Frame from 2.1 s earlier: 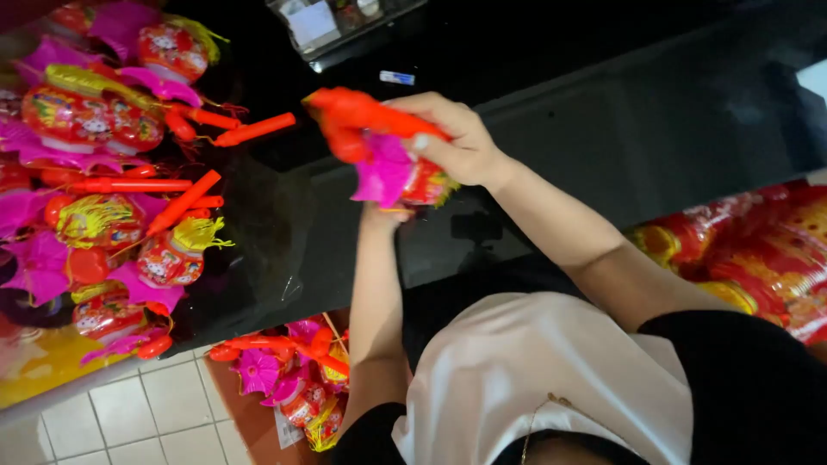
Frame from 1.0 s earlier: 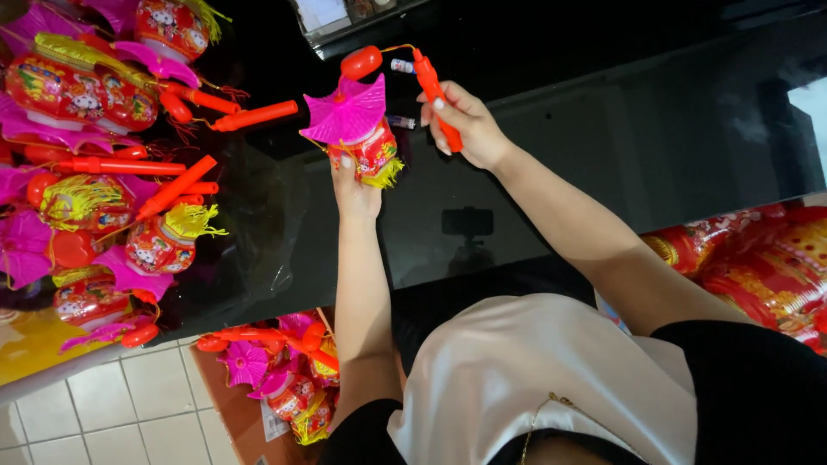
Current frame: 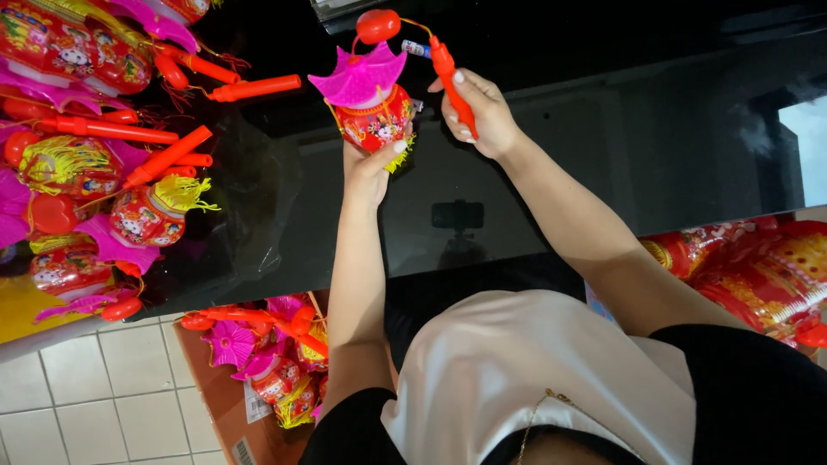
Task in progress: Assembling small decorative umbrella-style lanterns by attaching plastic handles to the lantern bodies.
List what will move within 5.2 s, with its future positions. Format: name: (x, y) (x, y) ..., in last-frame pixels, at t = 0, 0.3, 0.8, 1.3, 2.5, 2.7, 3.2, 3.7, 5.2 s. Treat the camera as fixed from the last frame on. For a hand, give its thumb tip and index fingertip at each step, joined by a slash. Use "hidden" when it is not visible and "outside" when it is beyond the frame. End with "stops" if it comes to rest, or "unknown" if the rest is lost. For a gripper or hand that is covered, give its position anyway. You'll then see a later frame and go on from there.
red lantern with pink roof and yellow tassel: (373, 116) (394, 121) (373, 115) (368, 111) (371, 111) (372, 112) (373, 110) (406, 119) (381, 166)
red plastic handle tube: (456, 93) (450, 87) (447, 98) (446, 100) (447, 99) (448, 99) (453, 93) (454, 106) (456, 123)
left hand: (406, 145)/(384, 106) (429, 158)/(419, 127) (410, 142)/(389, 152) (406, 135)/(385, 148) (410, 133)/(388, 151) (411, 132)/(389, 148) (413, 134)/(398, 118) (383, 143)/(398, 99) (416, 205)/(365, 167)
right hand: (455, 75)/(433, 91) (432, 122)/(429, 88) (447, 85)/(420, 88) (442, 87)/(427, 102) (443, 84)/(433, 104) (445, 81)/(435, 105) (437, 103)/(424, 89) (440, 121)/(419, 89) (458, 136)/(454, 131)

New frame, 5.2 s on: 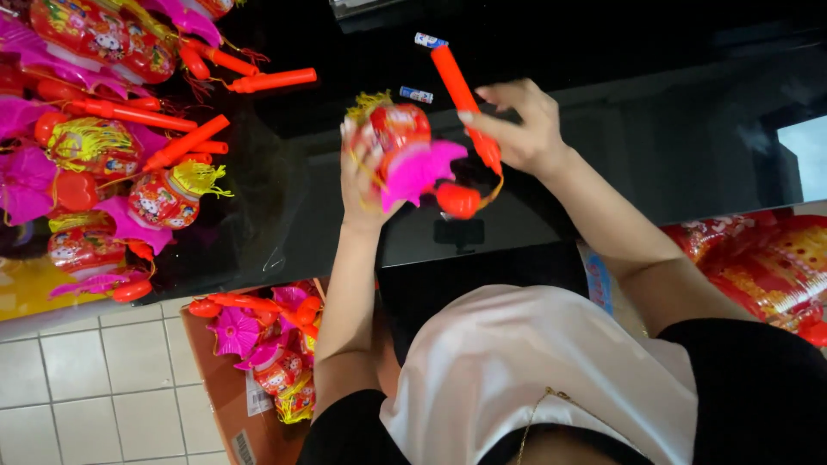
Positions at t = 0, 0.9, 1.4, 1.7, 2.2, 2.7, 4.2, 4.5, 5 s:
red lantern with pink roof and yellow tassel: (394, 138) (339, 149) (289, 171) stops
red plastic handle tube: (465, 106) (455, 114) (457, 113) (431, 101) (446, 101) (446, 101) (441, 98) (432, 110) (384, 89)
left hand: (424, 190)/(377, 148) (350, 148)/(280, 123) (436, 83)/(448, 59) (415, 89)/(424, 77) (406, 86)/(414, 74) (401, 85)/(410, 75) (391, 83)/(402, 77) (349, 82)/(378, 98) (369, 75)/(371, 86)
right hand: (466, 120)/(463, 113) (448, 97)/(432, 104) (449, 102)/(433, 107) (450, 109)/(436, 115) (453, 100)/(457, 113) (457, 99)/(459, 125) (451, 103)/(442, 102) (442, 113)/(429, 116) (419, 116)/(409, 90)

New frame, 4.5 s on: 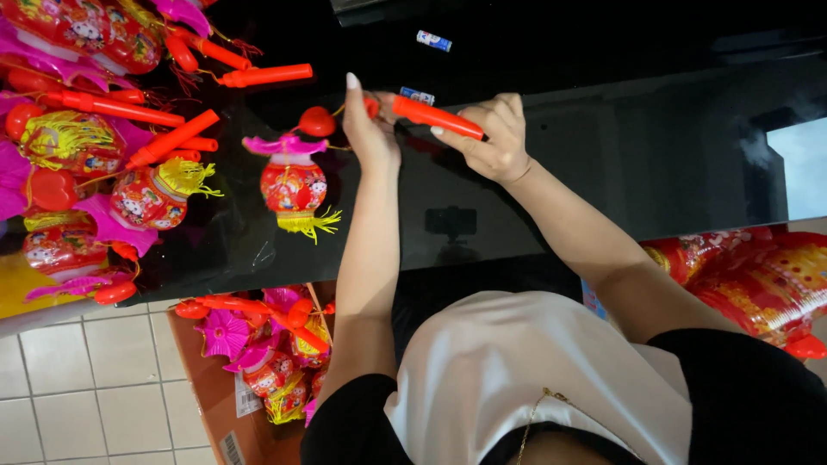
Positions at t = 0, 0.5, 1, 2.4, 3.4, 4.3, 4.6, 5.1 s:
red plastic handle tube: (438, 119) (387, 93) (395, 103) (426, 109) (415, 113) (403, 113) stops
blue and white battery: (416, 96) (416, 96) (427, 78) (467, 69) hidden hidden hidden hidden
blue and white battery: (434, 41) (434, 41) (434, 41) (434, 41) (430, 49) (430, 50) (429, 51) (417, 65)
left hand: (349, 81)/(379, 99) (370, 76)/(372, 87) (394, 80)/(384, 96) (441, 113)/(408, 107) (430, 102)/(402, 102) (422, 101)/(397, 100) (422, 100)/(397, 99) (421, 92)/(396, 95)
right hand: (448, 122)/(435, 126) (424, 124)/(414, 96) (425, 84)/(416, 68) (435, 80)/(439, 78) (440, 67)/(431, 59) (430, 53)/(433, 26) (429, 53)/(431, 26) (422, 73)/(413, 55)

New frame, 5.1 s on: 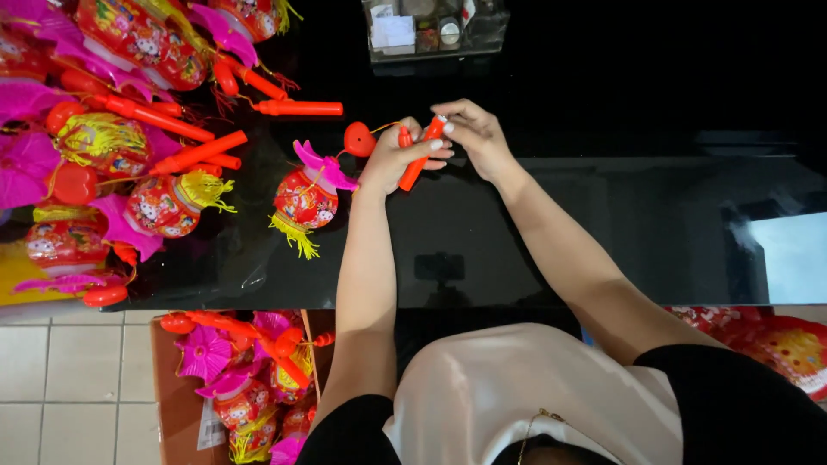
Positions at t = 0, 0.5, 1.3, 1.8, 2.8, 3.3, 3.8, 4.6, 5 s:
red plastic handle tube: (421, 154) (418, 125) (428, 135) (436, 134) (434, 130) (433, 133) (438, 132) (430, 127) (441, 133)
blue and white battery: (441, 119) (412, 87) hidden hidden hidden hidden hidden hidden hidden
left hand: (442, 143)/(419, 142) (419, 112)/(402, 126) (393, 96)/(410, 94) (407, 107)/(406, 95) (411, 113)/(411, 93) (405, 109)/(397, 102) (412, 112)/(404, 96) (415, 112)/(414, 92) (416, 114)/(411, 95)
right hand: (445, 127)/(438, 110) (419, 152)/(420, 112) (430, 149)/(432, 130) (435, 145)/(436, 128) (444, 137)/(433, 135) (433, 145)/(430, 122) (437, 141)/(440, 132) (442, 134)/(444, 120) (435, 136)/(433, 125)

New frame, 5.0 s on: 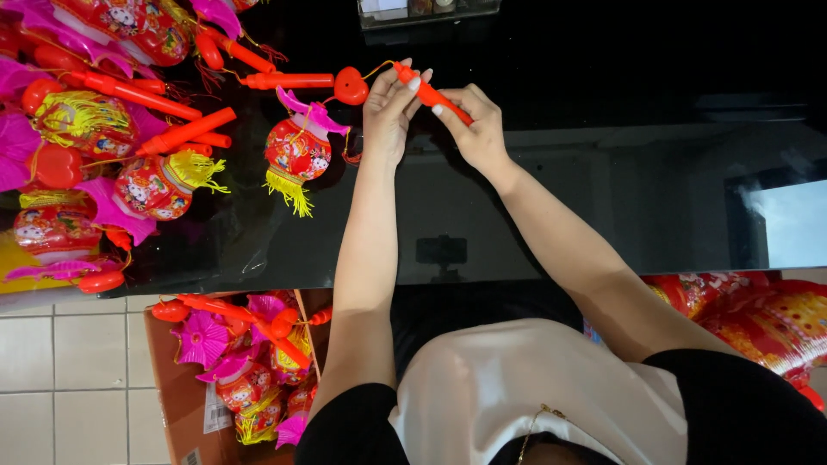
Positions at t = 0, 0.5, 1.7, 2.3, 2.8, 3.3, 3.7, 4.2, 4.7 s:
red lantern with pink roof and yellow tassel: (298, 149) (298, 149) (298, 149) (298, 149) (298, 149) (298, 149) (298, 149) (298, 149) (333, 108)
red plastic handle tube: (442, 103) (442, 103) (442, 100) (437, 101) (445, 104) (447, 99) (439, 98) (452, 123) (455, 120)
left hand: (415, 83)/(409, 64) (413, 79)/(407, 58) (425, 86)/(418, 72) (428, 86)/(421, 68) (430, 83)/(421, 62) (433, 84)/(428, 57) (436, 87)/(431, 63) (431, 95)/(437, 69) (438, 107)/(451, 73)
right hand: (437, 106)/(434, 95) (432, 110)/(436, 95) (438, 104)/(431, 92) (436, 104)/(434, 99) (429, 119)/(446, 86) (437, 105)/(444, 87) (451, 93)/(441, 105) (443, 111)/(437, 121) (461, 96)/(440, 132)

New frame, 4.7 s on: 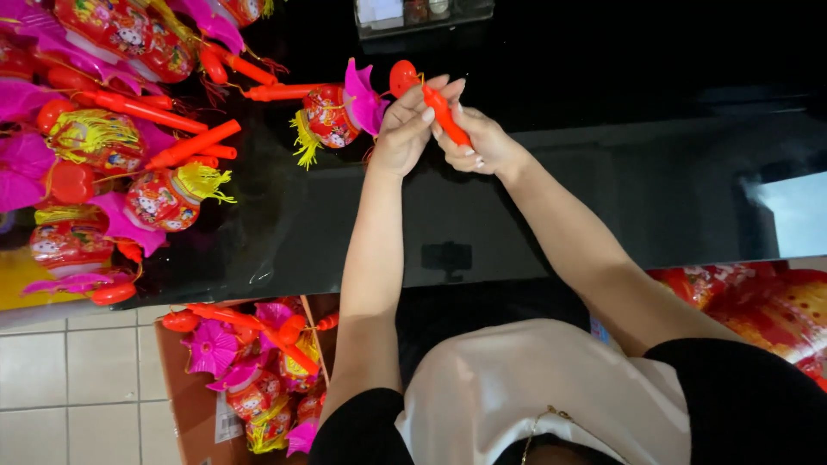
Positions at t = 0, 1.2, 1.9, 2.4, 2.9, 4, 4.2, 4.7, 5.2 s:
red lantern with pink roof and yellow tassel: (332, 116) (436, 126) (410, 128) (411, 135) (412, 134) (422, 134) (428, 133) (437, 217) (466, 242)
red plastic handle tube: (451, 124) (469, 117) (454, 129) (456, 124) (456, 123) (462, 113) (464, 109) (477, 164) (498, 197)
left hand: (434, 112)/(445, 78) (402, 126)/(421, 110) (394, 136)/(416, 112) (390, 144)/(418, 125) (397, 145)/(416, 117) (407, 134)/(423, 114) (411, 132)/(418, 114) (442, 214)/(450, 191) (455, 240)/(461, 225)
right hand: (456, 101)/(437, 136) (464, 93)/(451, 97) (449, 100)/(435, 115) (452, 91)/(438, 116) (453, 93)/(439, 115) (458, 79)/(444, 105) (466, 74)/(453, 101) (495, 192)/(471, 176) (491, 229)/(491, 208)

